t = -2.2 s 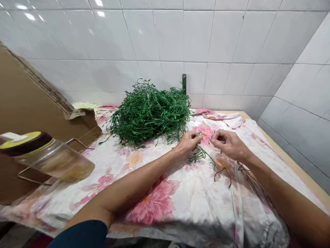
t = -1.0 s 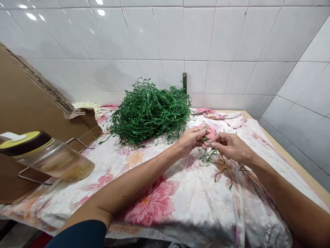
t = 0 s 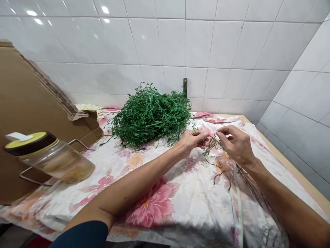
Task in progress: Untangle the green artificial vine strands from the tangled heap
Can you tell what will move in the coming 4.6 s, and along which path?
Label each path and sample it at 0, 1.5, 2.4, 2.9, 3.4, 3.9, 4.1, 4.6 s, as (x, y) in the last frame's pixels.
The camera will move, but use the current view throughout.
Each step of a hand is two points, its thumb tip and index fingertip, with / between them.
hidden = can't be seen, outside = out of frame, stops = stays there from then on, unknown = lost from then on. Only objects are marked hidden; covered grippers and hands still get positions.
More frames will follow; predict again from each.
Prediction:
left hand: (212, 134)/(210, 139) (209, 137)/(210, 138) (207, 165)/(198, 169) (214, 139)/(207, 143) (212, 133)/(211, 142) (211, 133)/(204, 139) (213, 135)/(205, 139) (214, 136)/(207, 142)
right hand: (218, 134)/(217, 135) (212, 138)/(215, 141) (220, 136)/(218, 137) (210, 139)/(209, 138) (212, 138)/(212, 138) (210, 139)/(211, 141) (212, 138)/(210, 138) (214, 138)/(213, 140)

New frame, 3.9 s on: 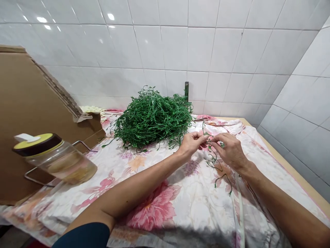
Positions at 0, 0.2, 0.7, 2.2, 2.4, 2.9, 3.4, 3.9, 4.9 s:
green artificial vine strand: (210, 145) (209, 142) (209, 144) (207, 133) (206, 129) (210, 134) (214, 140) stops
left hand: (212, 136)/(205, 141) (214, 138)/(206, 141) (215, 139)/(208, 145) (214, 132)/(206, 138) (211, 129)/(203, 134) (210, 132)/(201, 137) (217, 140)/(210, 145) stops
right hand: (211, 142)/(212, 143) (213, 141)/(211, 140) (215, 141)/(214, 143) (209, 145)/(206, 146) (214, 141)/(213, 141) (219, 139)/(219, 142) (217, 143)/(215, 142) stops

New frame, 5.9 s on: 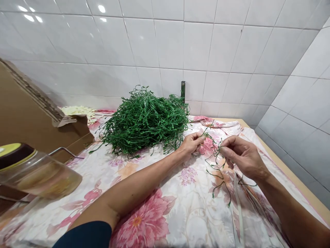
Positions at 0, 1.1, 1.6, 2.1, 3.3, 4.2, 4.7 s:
green artificial vine strand: (212, 143) (215, 150) stops
left hand: (209, 137)/(202, 141) (218, 149)/(211, 152) (217, 145)/(209, 150) (216, 147)/(208, 152) (218, 148)/(211, 151) (215, 142)/(207, 150) (219, 145)/(210, 152)
right hand: (221, 148)/(222, 150) (219, 149)/(218, 147) (219, 147)/(215, 147) stops

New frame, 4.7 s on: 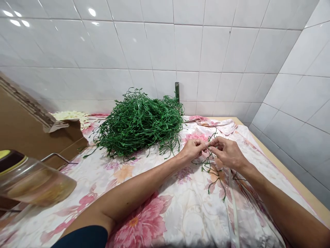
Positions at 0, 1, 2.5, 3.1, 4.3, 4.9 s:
left hand: (213, 143)/(205, 151) (212, 144)/(205, 151) (203, 144)/(201, 147) (207, 142)/(200, 146) (209, 141)/(201, 146) (210, 149)/(202, 152)

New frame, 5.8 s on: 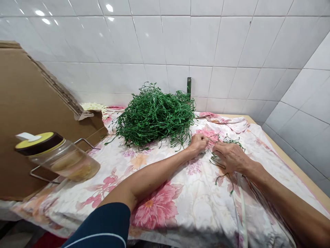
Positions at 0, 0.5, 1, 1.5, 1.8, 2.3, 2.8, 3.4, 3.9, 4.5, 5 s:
green artificial vine strand: (210, 143) (212, 135) (210, 134) (216, 137) (216, 136) (215, 137) (208, 133) (213, 136) (219, 139) stops
right hand: (217, 149)/(216, 153) (237, 126)/(235, 130) (228, 136)/(227, 136) (218, 141)/(217, 138) (217, 141)/(215, 140) (217, 147)/(216, 148) (219, 143)/(215, 142) (234, 134)/(233, 130) (222, 141)/(220, 141) (220, 141)/(219, 141) (217, 143)/(217, 144)

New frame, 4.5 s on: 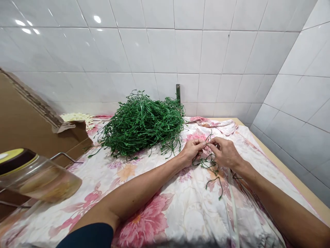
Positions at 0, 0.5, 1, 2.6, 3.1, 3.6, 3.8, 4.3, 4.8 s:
green artificial vine strand: (208, 142) (206, 143) (198, 137) (213, 128) hidden hidden hidden hidden hidden
left hand: (210, 142)/(205, 148) (209, 143)/(203, 149) (199, 137)/(196, 142) (200, 127)/(203, 132) (203, 138)/(203, 140) (179, 129)/(180, 126) (174, 125)/(177, 124) (192, 131)/(193, 129) (147, 109)/(143, 103)
right hand: (210, 145)/(209, 146) (208, 147)/(207, 149) (204, 152)/(203, 155) (231, 125)/(233, 127) unknown

